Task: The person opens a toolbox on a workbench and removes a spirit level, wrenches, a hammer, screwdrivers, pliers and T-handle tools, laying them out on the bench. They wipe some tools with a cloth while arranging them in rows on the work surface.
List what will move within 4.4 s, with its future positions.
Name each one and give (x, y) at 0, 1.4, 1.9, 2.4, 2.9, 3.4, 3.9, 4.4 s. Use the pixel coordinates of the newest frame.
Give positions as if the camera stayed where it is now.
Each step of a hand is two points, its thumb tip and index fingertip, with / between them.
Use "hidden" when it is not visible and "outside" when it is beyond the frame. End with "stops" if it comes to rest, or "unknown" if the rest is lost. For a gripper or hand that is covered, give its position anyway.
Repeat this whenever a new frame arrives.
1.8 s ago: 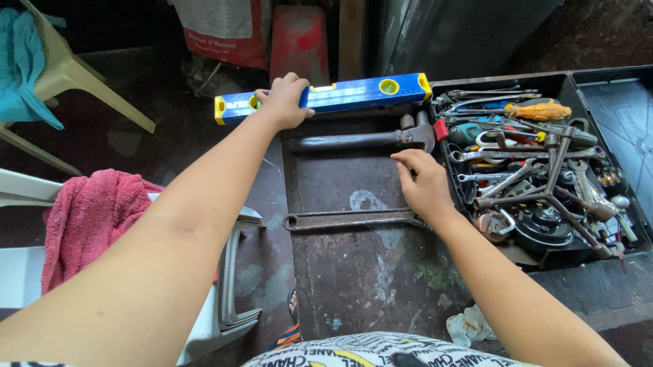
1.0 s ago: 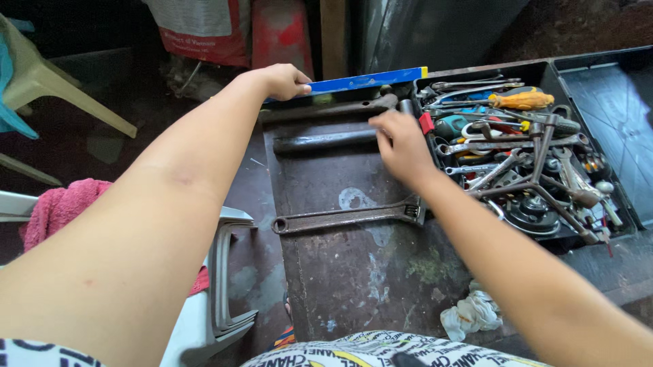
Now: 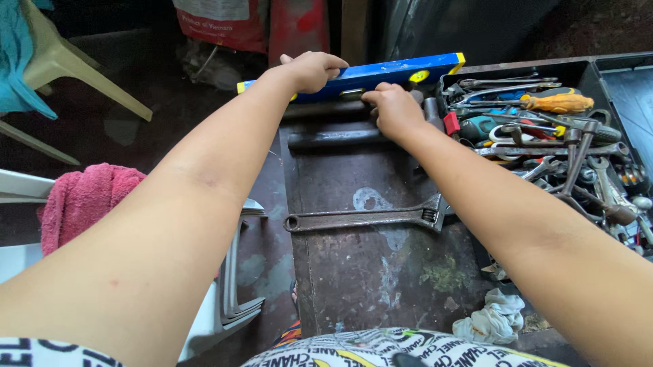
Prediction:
blue spirit level: (352, 80) (345, 102) stops
ball-peen hammer: (347, 106) (343, 121) stops
large adjustable wrench: (369, 217) (375, 227) (373, 221) (371, 205) (369, 197) (368, 196) stops
large dark Y-shaped socket wrench: (564, 194) (564, 194) (564, 194) (564, 194) (564, 194) (564, 194) (563, 200) (526, 219)
left hand: (335, 72)/(345, 68) (390, 245)/(391, 228) (395, 239)/(395, 227) (398, 224)/(397, 213) (396, 218)/(396, 206) (405, 207)/(402, 186) (455, 246)/(454, 239) (416, 261)/(417, 247)
right hand: (375, 112)/(365, 100) (598, 232)/(584, 216) (609, 282)/(599, 267) (589, 285)/(580, 269) (570, 265)/(559, 252) (617, 201)/(616, 187) (596, 185)/(619, 153) (558, 199)/(602, 163)

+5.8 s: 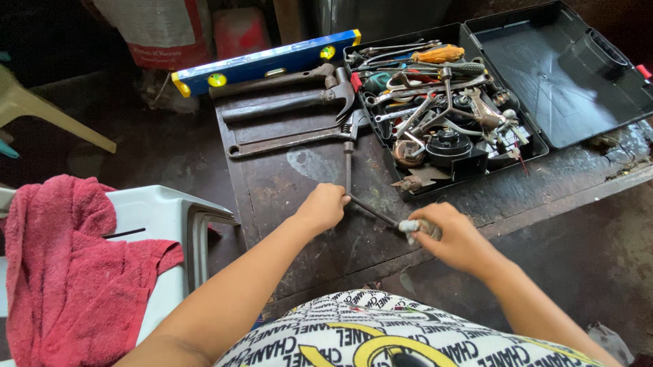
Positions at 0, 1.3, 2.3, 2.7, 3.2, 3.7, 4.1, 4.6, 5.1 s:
large dark Y-shaped socket wrench: (349, 196) (364, 192) (364, 192) (364, 192) (364, 192) (362, 196) (367, 193) stops
smaller Y-shaped socket wrench: (449, 110) (449, 110) (443, 106) (421, 126) (360, 190) (362, 192) (367, 189) stops
crumpled white cloth: (418, 228) (425, 185) (454, 198) stops
left hand: (349, 196)/(341, 201) (312, 183)/(317, 187) (301, 159)/(305, 162) (296, 168)/(302, 172) (316, 206)/(314, 200) (328, 213)/(325, 205) (332, 212)/(330, 203) (338, 219)/(335, 208) (341, 221)/(339, 204)
right hand: (417, 236)/(411, 222) (419, 184)/(420, 174) (446, 115)/(448, 104) (426, 133)/(426, 124) (363, 198)/(364, 193) (382, 222)/(373, 210) (390, 221)/(386, 211) (397, 217)/(400, 204) (402, 208)/(406, 195)

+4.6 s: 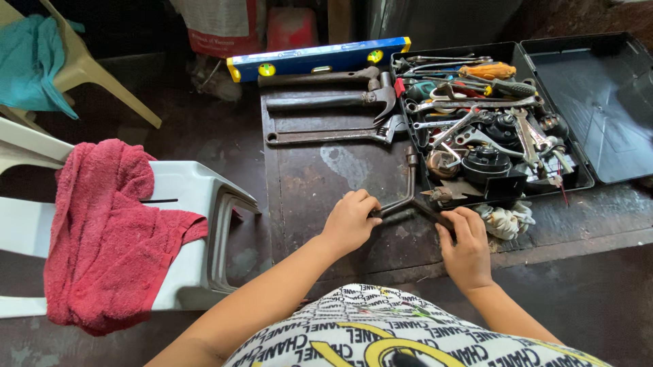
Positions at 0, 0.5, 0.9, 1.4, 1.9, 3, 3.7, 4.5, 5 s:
long silver box-end wrench: (473, 104) (473, 104) (473, 104) (481, 99) (390, 111) (333, 143) (345, 138) (368, 137) (318, 148)
long dark box-end wrench: hidden hidden hidden hidden hidden hidden (480, 91) (503, 86) (351, 140)
left hand: (377, 222)/(376, 211) (380, 223)/(380, 206) (380, 179)/(379, 170) (350, 165)/(351, 160) (327, 144)/(331, 140) (282, 160)/(281, 149) (300, 153)/(298, 137) (329, 149)/(329, 141) (286, 143)/(288, 133)
right hand: (439, 227)/(444, 214) (446, 219)/(452, 206) (467, 121)/(464, 112) (444, 103)/(444, 96) (363, 125)/(336, 125) (318, 154)/(291, 146) (458, 88)/(450, 83) (493, 87)/(482, 77) (330, 153)/(314, 143)

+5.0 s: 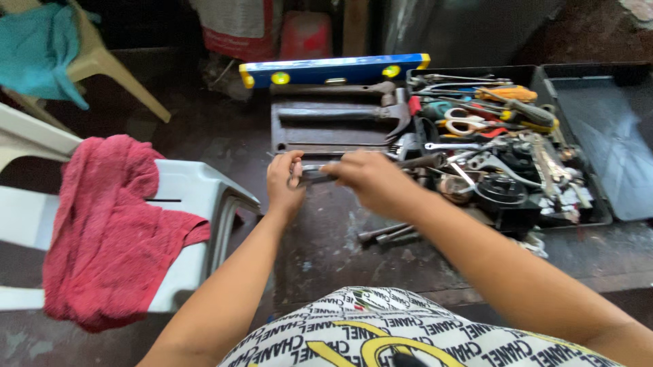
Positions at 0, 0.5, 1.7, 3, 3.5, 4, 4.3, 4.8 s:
long silver box-end wrench: (332, 178) (337, 167) (339, 172) (349, 168) (362, 163) stops
long dark box-end wrench: (365, 171) (360, 158) (342, 166) (364, 159) (376, 150) stops
slim black-handled screwdriver: hidden hidden hidden hidden (523, 101) (513, 93) (501, 109) (440, 120)
left hand: (298, 165)/(301, 155) (288, 170)/(290, 159) (298, 169)/(297, 161) (308, 175)/(303, 158) (348, 161)/(345, 146) (362, 156)/(361, 144) (360, 158)/(359, 146) (405, 162)/(402, 147)
right hand: (343, 184)/(328, 173) (344, 163)/(331, 149) (335, 179)/(322, 168) (342, 168)/(339, 153) (513, 108)/(517, 90) (519, 107)/(509, 92) (511, 122)/(489, 105) (450, 145)/(441, 131)

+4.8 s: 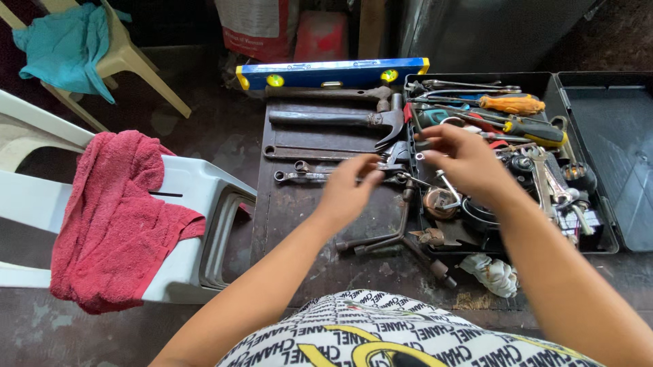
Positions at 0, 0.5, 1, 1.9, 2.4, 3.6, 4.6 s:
slim black-handled screwdriver: (420, 131) (361, 175) (335, 141) (341, 145) stops
gray-black screwdriver with yellow trim: (518, 125) (518, 125) (518, 125) (514, 121) (523, 93) (330, 132) (327, 131)
small amber-and-black striped screwdriver: hidden hidden hidden hidden hidden (498, 121) (495, 75)
left hand: (380, 174)/(377, 159) (343, 199)/(343, 177) (315, 149)/(318, 135) (319, 145)/(322, 131) (339, 136)/(342, 124) (303, 131)/(310, 119) (305, 142)/(307, 133)
right hand: (428, 158)/(420, 142) (401, 146)/(397, 150) (396, 154)/(393, 154) (491, 127)/(489, 119) (520, 95)/(515, 94) (443, 126)/(443, 118) (500, 65)/(497, 67)

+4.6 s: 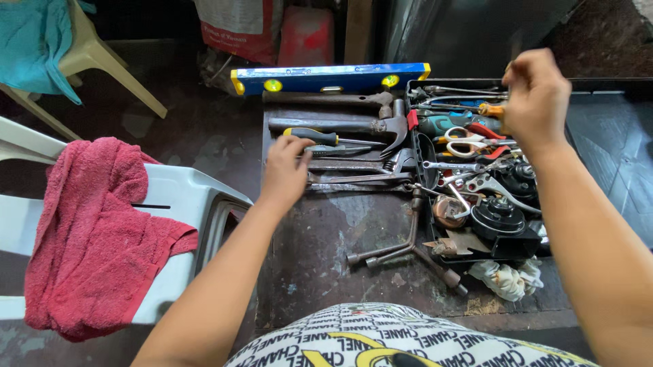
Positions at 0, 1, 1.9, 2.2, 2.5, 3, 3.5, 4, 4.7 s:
small amber-and-black striped screwdriver: (513, 87) (321, 151) (324, 146) stops
orange-handled screwdriver: (492, 110) (492, 110) (493, 111) (472, 72) (356, 100) (335, 129) (330, 127) stops
black screwdriver with yellow grip patches: hidden (475, 109) (475, 109) (475, 109) (475, 109) (475, 109) (475, 109) (475, 109) (475, 70)
left hand: (310, 155)/(311, 145) (288, 144)/(290, 141) (289, 139)/(273, 124) (284, 143)/(274, 131) (283, 140)/(277, 132) (299, 128)/(297, 116) (295, 121)/(292, 112) (299, 120)/(295, 111) (264, 131)/(261, 122)
right hand: (516, 75)/(513, 77) (362, 148)/(352, 152) (463, 114)/(457, 111) (482, 50)/(480, 58) (405, 79)/(411, 78) (377, 134)/(369, 134) (366, 136)/(357, 138) (406, 112)/(400, 115) (492, 57)/(481, 63)

